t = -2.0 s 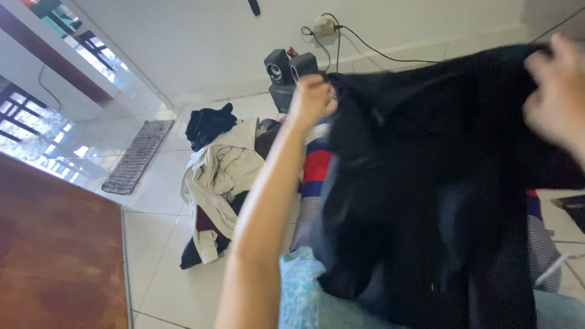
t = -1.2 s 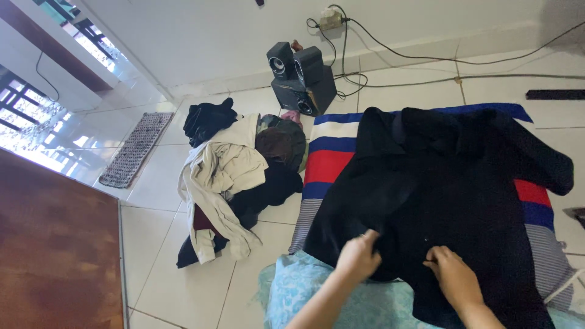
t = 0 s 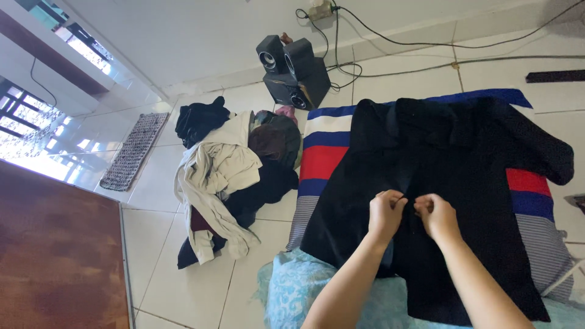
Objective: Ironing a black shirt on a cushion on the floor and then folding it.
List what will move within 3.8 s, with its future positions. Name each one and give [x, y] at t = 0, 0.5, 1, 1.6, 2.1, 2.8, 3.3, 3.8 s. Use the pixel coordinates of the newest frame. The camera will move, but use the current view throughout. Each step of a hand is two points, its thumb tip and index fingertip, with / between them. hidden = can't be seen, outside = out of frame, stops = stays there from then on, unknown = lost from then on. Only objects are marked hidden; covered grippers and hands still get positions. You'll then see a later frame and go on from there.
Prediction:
left hand: [404, 199]/[400, 197] [405, 198]/[402, 194] [405, 201]/[403, 198] [409, 203]/[408, 202] [407, 201]/[407, 198] [401, 257]/[394, 248] [391, 254]/[391, 251] [402, 258]/[402, 255]
right hand: [418, 205]/[419, 201] [412, 201]/[412, 200] [412, 201]/[412, 198] [414, 204]/[414, 200] [415, 203]/[416, 201] [411, 257]/[415, 247] [413, 262]/[417, 258] [412, 258]/[412, 255]

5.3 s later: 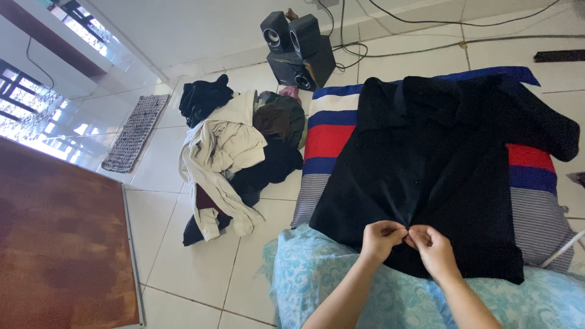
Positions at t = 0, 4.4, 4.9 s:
black shirt: [430, 174] [426, 155] [413, 157]
left hand: [405, 230]/[404, 229] [326, 202]/[308, 200] [321, 220]/[310, 212]

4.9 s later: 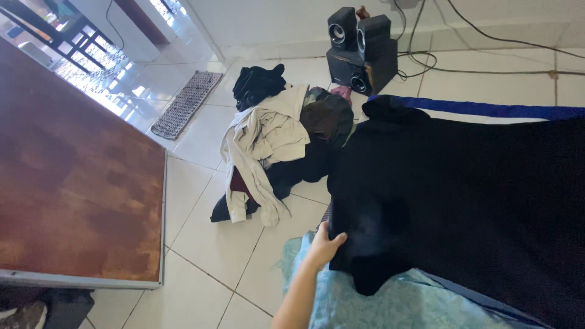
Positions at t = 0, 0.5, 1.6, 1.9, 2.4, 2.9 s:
black shirt: [462, 196] [466, 215] [442, 220] [443, 238] [440, 224] [449, 235]
left hand: [343, 233]/[333, 221] [327, 184]/[331, 191] outside outside outside [569, 165]/outside

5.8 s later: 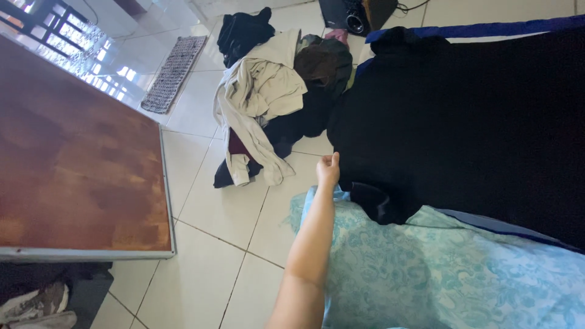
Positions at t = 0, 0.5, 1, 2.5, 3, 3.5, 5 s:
black shirt: [466, 128] [477, 126] [501, 135] stops
black clothes iron: hidden hidden hidden hidden outside [541, 186] [555, 169]
left hand: [338, 154]/[335, 159] [340, 152]/[331, 154] [367, 150]/[355, 137] [410, 184]/[401, 137] [401, 161]/[403, 139] [401, 164]/[402, 140] [398, 149]/[398, 128]

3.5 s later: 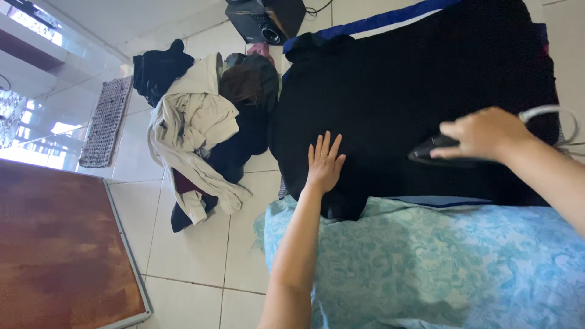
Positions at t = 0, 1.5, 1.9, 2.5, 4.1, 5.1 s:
black shirt: [411, 110] [411, 110] [411, 110] [411, 110] [411, 110] [359, 106]
black clothes iron: [454, 151] [465, 133] [483, 113] [514, 79] [484, 120] hidden
left hand: [343, 156]/[338, 134] [337, 143]/[332, 124] [340, 142]/[335, 123] [343, 141]/[337, 122] [327, 149]/[314, 127] [304, 152]/[300, 154]
right hand: [435, 156]/[456, 139] [443, 127]/[476, 120] unknown

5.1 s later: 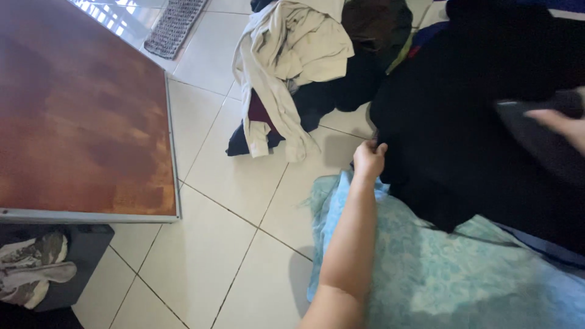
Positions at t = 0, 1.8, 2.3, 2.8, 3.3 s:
black shirt: [489, 123] [494, 125] [554, 132] stops
black clothes iron: hidden hidden outside [523, 101] outside
left hand: [386, 145]/[377, 144] [377, 139]/[369, 139] [406, 131]/[390, 105] [414, 149]/[384, 113] [392, 138]/[388, 111]

